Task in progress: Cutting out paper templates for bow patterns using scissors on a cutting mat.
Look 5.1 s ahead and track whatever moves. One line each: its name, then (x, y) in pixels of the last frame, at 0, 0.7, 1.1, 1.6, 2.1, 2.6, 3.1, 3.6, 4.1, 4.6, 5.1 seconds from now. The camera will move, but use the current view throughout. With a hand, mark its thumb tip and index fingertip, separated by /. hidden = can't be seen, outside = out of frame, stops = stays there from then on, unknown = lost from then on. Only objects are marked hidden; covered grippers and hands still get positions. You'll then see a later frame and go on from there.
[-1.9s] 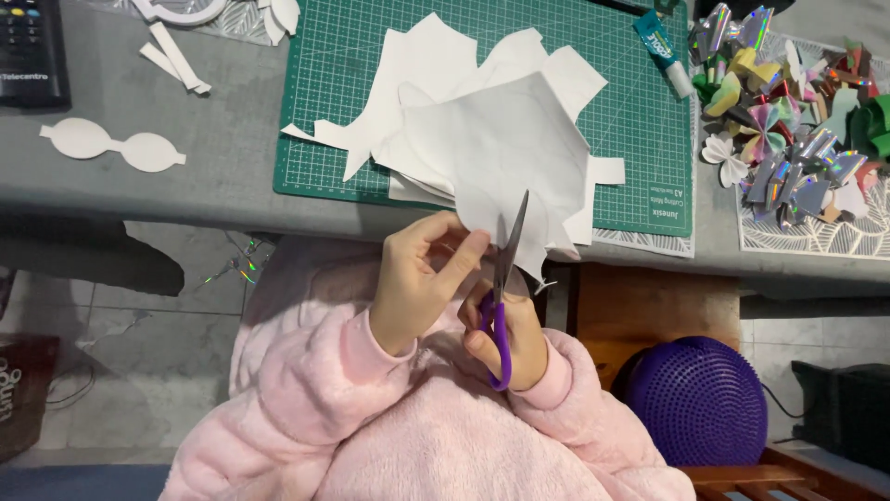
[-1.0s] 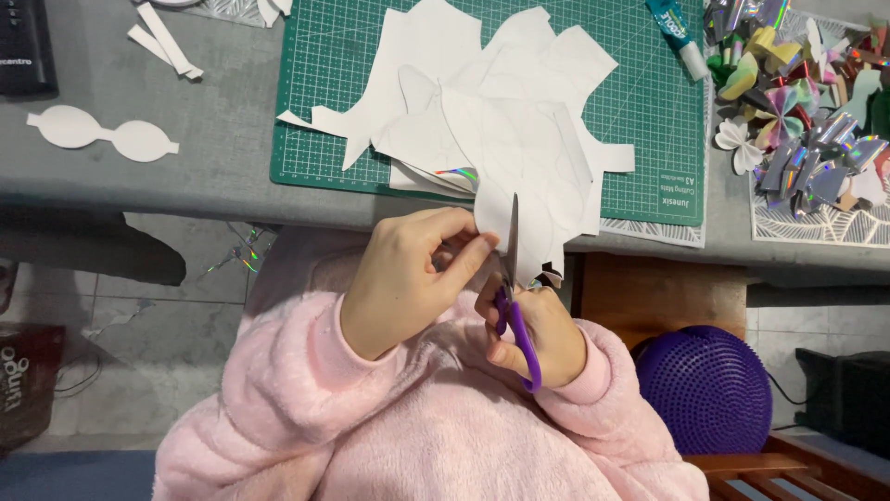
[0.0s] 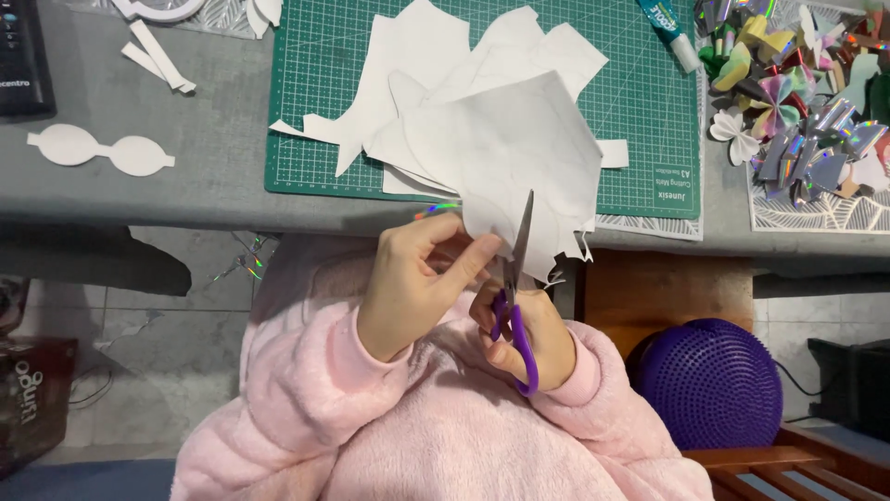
white sheet with traced outlines: (517, 164) (511, 166) (518, 173) (511, 179) (517, 189) (519, 194) (532, 199) (532, 203) (544, 213) (546, 217) (551, 227)
left hand: (492, 249)/(489, 250) (492, 247)/(483, 256) (493, 254)/(490, 255) (493, 260)/(479, 269) (493, 254)/(466, 273) (490, 254)/(462, 273) (494, 253)/(470, 267) (488, 253)/(468, 264) (490, 254)/(484, 255) (489, 255)/(478, 259) (493, 264)/(482, 263)
right hand: (490, 353)/(495, 331) (493, 354)/(499, 337) (496, 357)/(499, 335) (498, 357)/(505, 339) (497, 364)/(498, 337) (500, 363)/(511, 343) (497, 363)/(496, 334) (498, 366)/(508, 345) (497, 367)/(506, 341) (500, 368)/(514, 343) (506, 370)/(510, 342)

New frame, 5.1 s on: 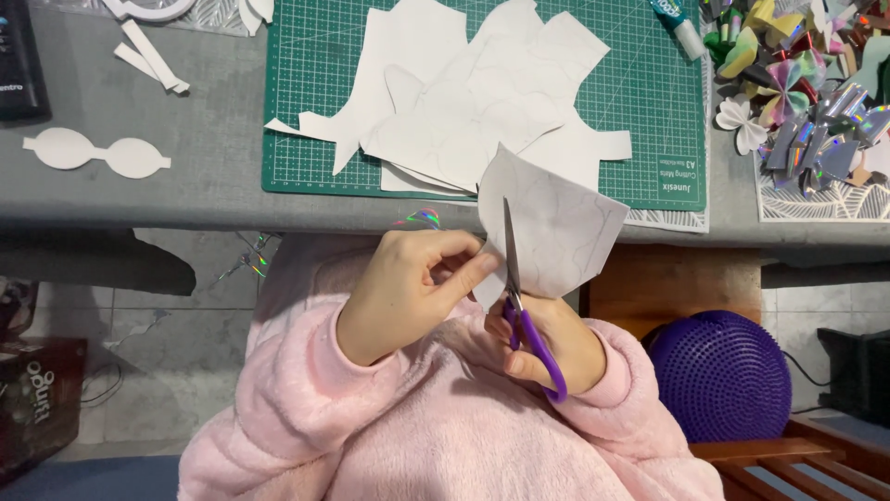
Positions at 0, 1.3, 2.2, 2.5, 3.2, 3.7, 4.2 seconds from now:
left hand: (493, 261)/(482, 259) (493, 258)/(488, 254) (492, 256)/(485, 257) (491, 258)/(487, 259) (496, 263)/(485, 262) (491, 250)/(486, 243) (492, 249)/(494, 239)
right hand: (508, 368)/(513, 339) (510, 360)/(511, 331) (514, 358)/(514, 336) (514, 361)/(515, 334) (507, 361)/(514, 334) (488, 351)/(494, 330) (487, 351)/(493, 328)

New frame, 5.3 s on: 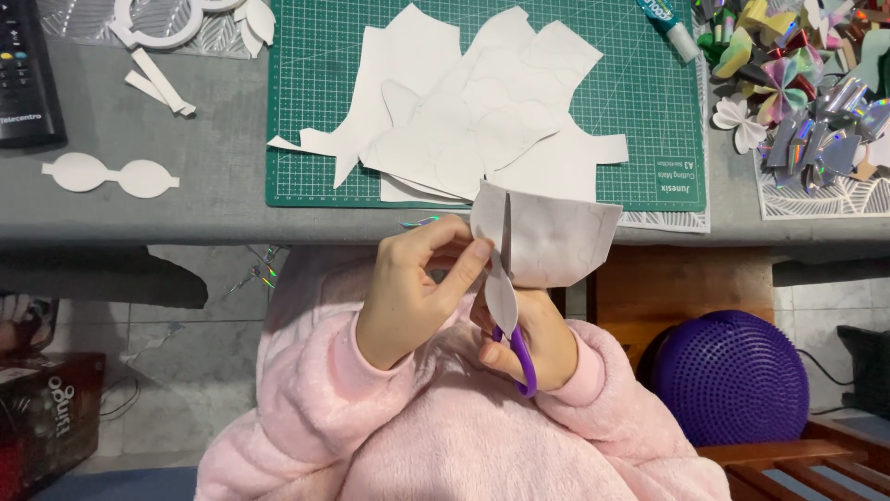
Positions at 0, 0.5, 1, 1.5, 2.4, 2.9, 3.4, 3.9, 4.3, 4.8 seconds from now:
white sheet with traced outlines: (549, 235) (555, 228) (556, 222) (552, 220) (542, 217) (554, 239) (551, 247) (550, 252) (550, 259) (550, 265)
white bow cutout with pointed ends: hidden hidden hidden hidden (503, 272) (502, 278) (497, 285) (496, 290) (491, 293) (490, 299)
left hand: (484, 245)/(481, 251) (492, 248)/(491, 251) (493, 246)/(495, 249) (487, 244)/(491, 250) (489, 253)/(490, 261) (491, 241)/(488, 254) (484, 244)/(477, 259) (488, 253)/(467, 274) (485, 255)/(459, 276) (489, 262)/(470, 274)

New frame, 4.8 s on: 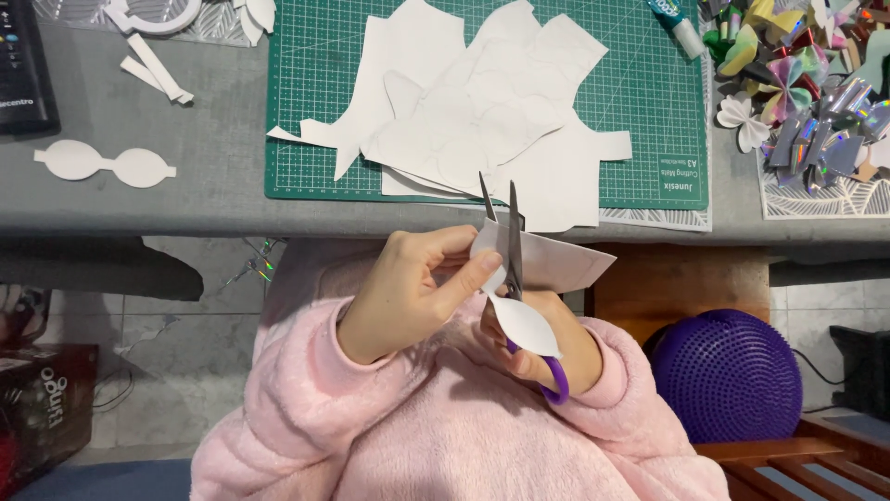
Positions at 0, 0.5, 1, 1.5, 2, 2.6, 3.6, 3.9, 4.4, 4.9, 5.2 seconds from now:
purple-handled scissors: (513, 289) (517, 292) (516, 292) (520, 296) (515, 296) (518, 302) (516, 296) (518, 289) (543, 165) (564, 128) (557, 148)
white sheet with traced outlines: (556, 260) (557, 264) (555, 266) (552, 266) (547, 272) (542, 279) (541, 277) (541, 273) (572, 167) (498, 155) (498, 155)
white bow cutout with pointed ends: (494, 294) (488, 293) (489, 299) (487, 301) (481, 300) (480, 310) (501, 313) (503, 308) (526, 191) (443, 90) (392, 71)
left hand: (493, 257)/(474, 269) (491, 249)/(483, 265) (495, 258)/(478, 277) (494, 262)/(481, 283) (492, 261)/(491, 271) (495, 273)/(506, 266) (500, 276)/(497, 280) (503, 272)/(500, 279) (529, 150)/(524, 174) (464, 35)/(450, 65) (393, 47)/(388, 74)
right hand: (517, 363)/(509, 347) (512, 366)/(502, 340) (517, 366)/(505, 335) (514, 372)/(525, 346) (516, 370)/(517, 340) (527, 383)/(519, 345) (504, 370)/(492, 339) (503, 364)/(492, 338) (512, 240)/(503, 220) (523, 173)/(525, 185) (517, 185)/(521, 194)

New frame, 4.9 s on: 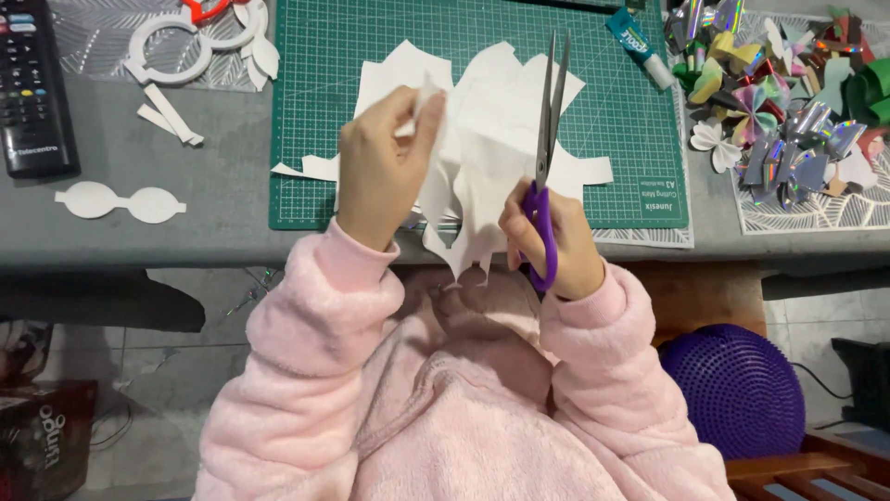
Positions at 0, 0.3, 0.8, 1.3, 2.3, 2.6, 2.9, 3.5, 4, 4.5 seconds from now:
purple-handled scissors: (541, 174) (537, 191) (500, 349) (480, 353) (476, 355) (475, 356) (475, 356) (473, 359) (487, 363) (488, 364)
white bow cutout with pointed ends: (432, 146) (389, 131) (416, 294) (431, 327) (432, 333) (431, 335) (431, 335) (428, 336) (370, 295) (109, 198)
left hand: (449, 102)/(438, 125) (388, 113)/(385, 134) (422, 304)/(430, 303) (445, 324)/(452, 330) (446, 334)/(454, 343) (444, 335)/(450, 345) (446, 335)/(451, 346) (442, 335)/(452, 349) (366, 311)/(367, 307) (64, 191)/(59, 202)
right hand: (507, 214)/(511, 224) (502, 225)/(507, 232) (483, 402)/(498, 381) (485, 423)/(491, 390) (479, 415)/(485, 393) (476, 418)/(482, 394) (477, 417)/(481, 395) (469, 412)/(480, 395) (486, 421)/(499, 405) (483, 419)/(499, 404)

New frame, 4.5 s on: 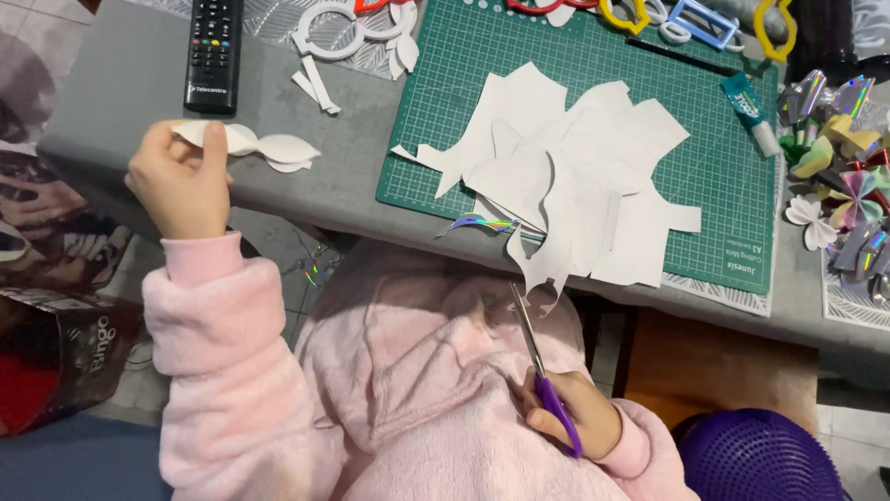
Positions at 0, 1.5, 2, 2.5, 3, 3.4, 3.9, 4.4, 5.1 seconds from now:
purple-handled scissors: (538, 369) (611, 295) (580, 397) (558, 356) stops
white sheet with traced outlines: (577, 216) (547, 246) (541, 233) (557, 249) (563, 248) (564, 250) (565, 250) (567, 255) (559, 254)
white bow cutout with pointed ends: (250, 143) (279, 148) stops
left hand: (221, 129)/(212, 138) (536, 310)/(521, 317) (535, 296)/(529, 307) (541, 321)/(536, 330) (546, 323)/(534, 329) (546, 326)/(523, 334) (548, 325)/(537, 329) (547, 327)/(530, 334) (553, 319)/(531, 334)
right hand: (526, 418)/(541, 411) (559, 312)/(579, 311) (573, 448)/(576, 433) (552, 406)/(546, 390) (552, 407)/(550, 393) (552, 410)/(550, 396) (551, 411)/(551, 399) (548, 411)/(552, 400) (542, 400)/(541, 398)

